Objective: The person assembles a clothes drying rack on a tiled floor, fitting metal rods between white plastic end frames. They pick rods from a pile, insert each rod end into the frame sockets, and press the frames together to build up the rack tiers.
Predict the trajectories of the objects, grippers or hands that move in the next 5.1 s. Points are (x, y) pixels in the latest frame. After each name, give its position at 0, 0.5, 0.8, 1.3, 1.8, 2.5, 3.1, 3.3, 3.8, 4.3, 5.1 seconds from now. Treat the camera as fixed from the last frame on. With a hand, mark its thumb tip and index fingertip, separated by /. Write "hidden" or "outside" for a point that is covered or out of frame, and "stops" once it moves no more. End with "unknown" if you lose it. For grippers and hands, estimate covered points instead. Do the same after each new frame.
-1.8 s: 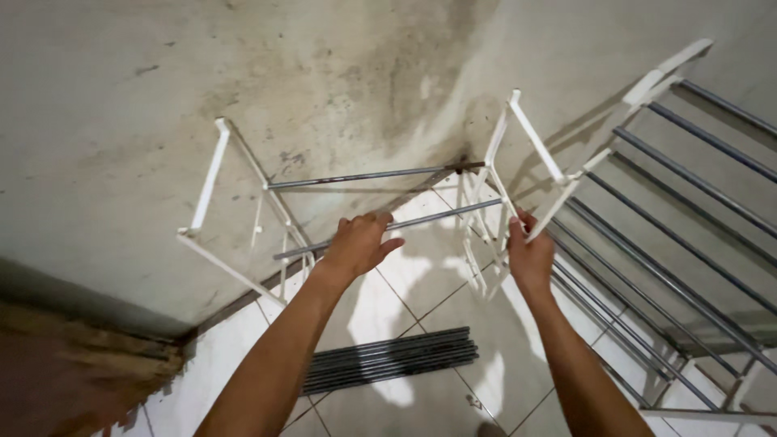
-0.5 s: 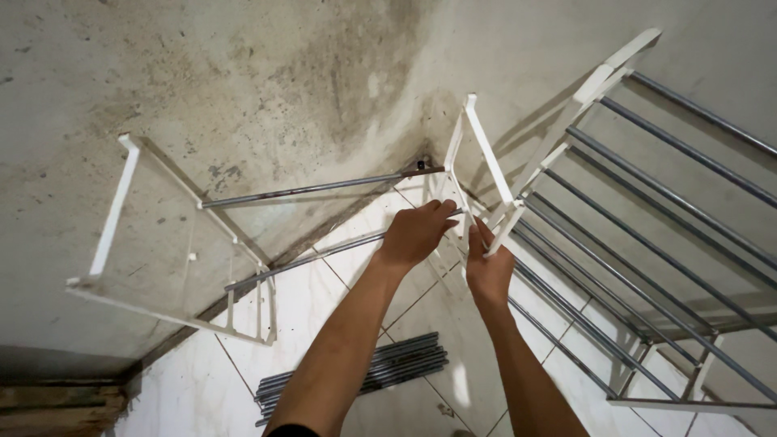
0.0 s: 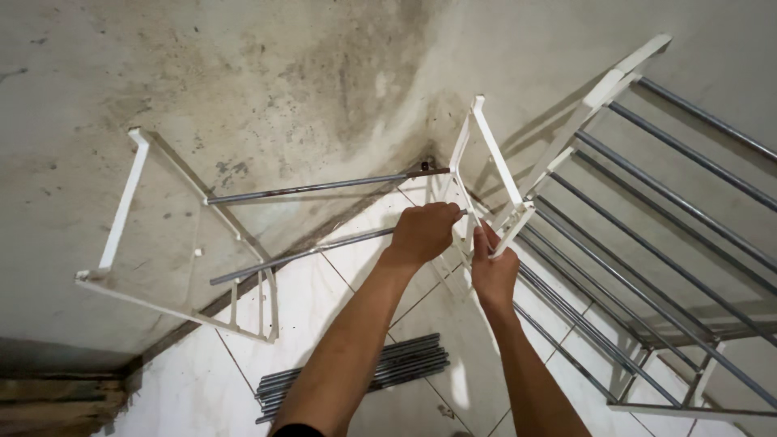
gray metal rod: (340, 244) (338, 246) (336, 248) (328, 245) (334, 256) (330, 261) (326, 255) (332, 257) (329, 251) (333, 256) (334, 249)
left hand: (454, 219)/(452, 221) (458, 216)/(457, 216) (460, 213)/(457, 215) (447, 223)/(455, 214) (460, 219)/(459, 216) (460, 211)/(452, 220) (457, 217)/(445, 222) (460, 214)/(444, 224) (460, 215)/(446, 219) (463, 211)/(454, 221) (465, 207)/(446, 222)

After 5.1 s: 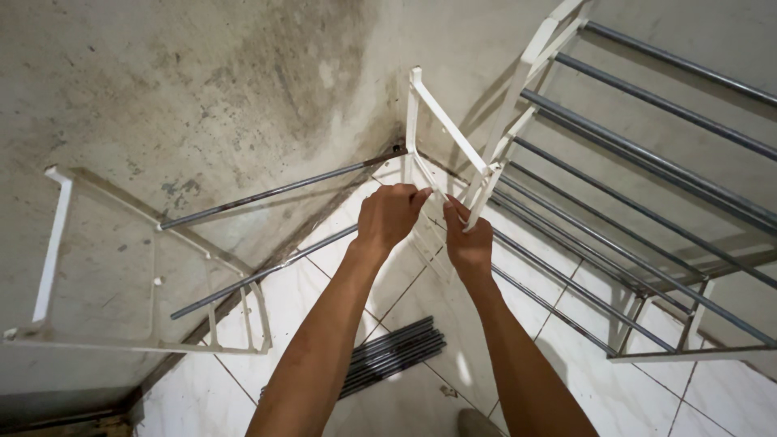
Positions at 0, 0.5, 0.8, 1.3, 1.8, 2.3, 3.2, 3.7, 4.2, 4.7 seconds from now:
white plastic end frame: (443, 176) (443, 176) (442, 175) (440, 174) (442, 172) (427, 174) (428, 173) (431, 173) stops
left hand: (428, 190)/(413, 208) (424, 196)/(417, 200) (426, 195)/(423, 199) (424, 192)/(420, 203) (426, 189)/(414, 201) (418, 189)/(410, 198) (417, 195)/(418, 187) stops

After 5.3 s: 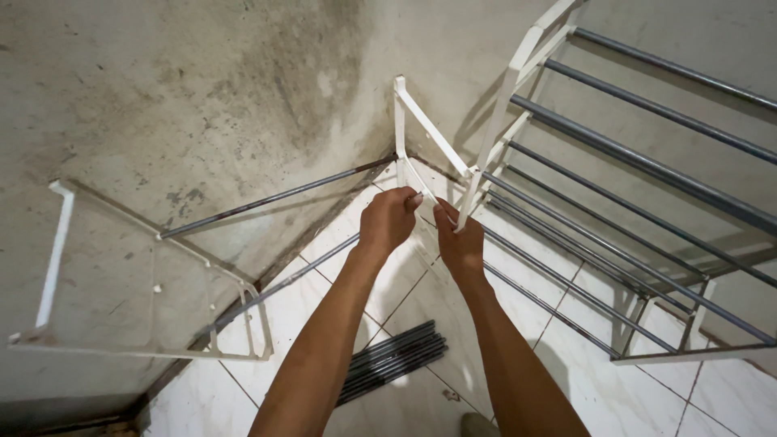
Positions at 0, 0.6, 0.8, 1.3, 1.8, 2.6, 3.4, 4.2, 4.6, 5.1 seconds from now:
gray metal rod: (307, 267) (295, 263) (294, 263) (309, 273) (291, 255) (305, 259) (309, 260) (305, 251) (307, 259) (312, 260)

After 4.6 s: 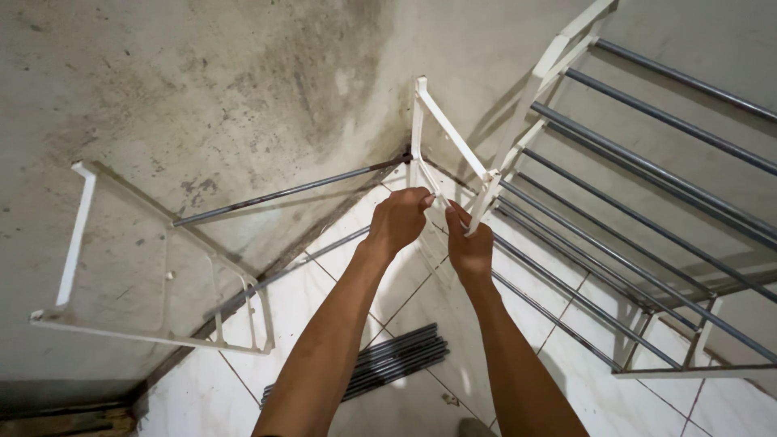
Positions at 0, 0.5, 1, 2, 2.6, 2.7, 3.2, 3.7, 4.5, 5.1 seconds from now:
gray metal rod: (316, 255) (320, 256) (416, 212) (357, 298) (348, 312) (346, 307) (355, 343) (357, 362) (350, 360) hidden
white plastic end frame: (448, 181) (447, 180) (448, 183) (447, 203) stops
left hand: (425, 200)/(425, 206) (424, 200)/(426, 202) (417, 214)/(422, 212) (369, 253)/(372, 249) (346, 256)/(348, 245) (325, 254)/(325, 241) (274, 353)/(266, 349) (302, 389)/(307, 383) (326, 385)/(320, 361) (332, 359)/(330, 329)
right hand: (449, 210)/(449, 206) (449, 210)/(449, 206) (451, 211)/(452, 205) (435, 240)/(469, 209) (407, 314)/(413, 291) (374, 338)/(379, 303) (380, 346)/(384, 336) (370, 363)/(367, 358) (360, 371)/(356, 354) (354, 325)/(351, 312)

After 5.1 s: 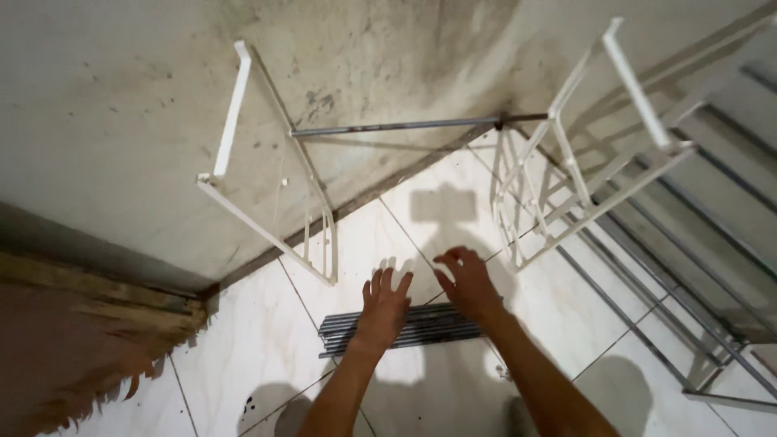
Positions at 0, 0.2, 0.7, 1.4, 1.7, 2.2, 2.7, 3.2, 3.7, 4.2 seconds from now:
gray metal rod with rusty end: (420, 124) (420, 124) (415, 124) (414, 122) (413, 119) (415, 120) (404, 123) stops
white plastic end frame: (573, 168) (573, 168) (573, 168) (584, 145) (591, 142) (586, 144) (574, 148) stops
white plastic end frame: (274, 180) (274, 180) (274, 180) (274, 180) (270, 174) (266, 175) stops
left hand: (406, 301)/(408, 272) (423, 257)/(431, 227) (437, 163)/(444, 146) (528, 114)/(537, 103) (540, 113)/(542, 110) (531, 115)/(537, 117) (524, 117)/(530, 116) (537, 112)/(529, 116) (530, 115)/(537, 114) (535, 111)/(530, 117)
right hand: (438, 273)/(437, 259) (468, 222)/(470, 206) (510, 120)/(543, 103) (550, 122)/(551, 123) (553, 120)/(552, 125) (554, 116)/(548, 124) (542, 120)/(539, 129) stops

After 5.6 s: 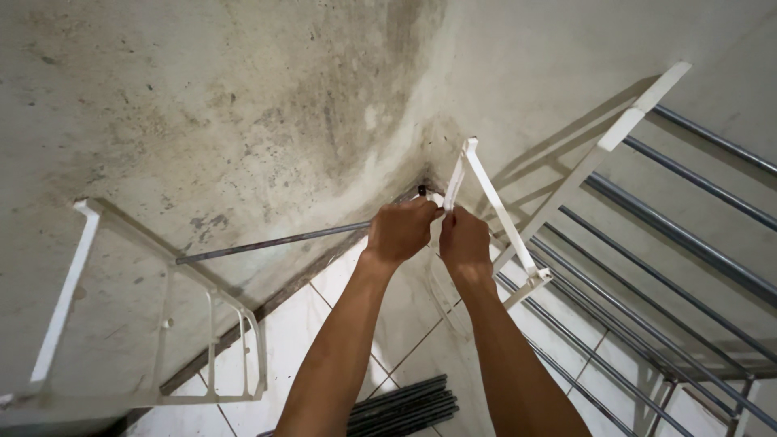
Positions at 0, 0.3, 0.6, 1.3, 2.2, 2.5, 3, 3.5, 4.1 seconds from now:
gray metal rod with rusty end: (311, 235) (309, 236) (311, 235) (310, 234) (312, 233) (303, 236) (309, 234) (338, 231) (302, 235)
white plastic end frame: (482, 242) (481, 241) (485, 241) (482, 242) (485, 240) (508, 238) (503, 233) (507, 231) (486, 222)
white plastic end frame: (153, 320) (150, 321) (154, 321) (151, 319) (152, 317) (145, 324) (151, 322) (217, 308) (155, 327)
left hand: (433, 214)/(432, 216) (436, 209)/(426, 216) (440, 210)/(431, 215) (441, 210)/(433, 216) (440, 208)/(428, 219) (432, 207)/(419, 217) (419, 212)/(417, 212) (377, 225)/(386, 219) (316, 248)/(321, 231)
right hand: (449, 213)/(448, 220) (448, 212)/(447, 224) (450, 212)/(449, 221) (448, 212)/(449, 223) (452, 212)/(453, 222) (467, 212)/(468, 220) (463, 210)/(462, 216) (460, 212)/(463, 221) (438, 202)/(434, 191)

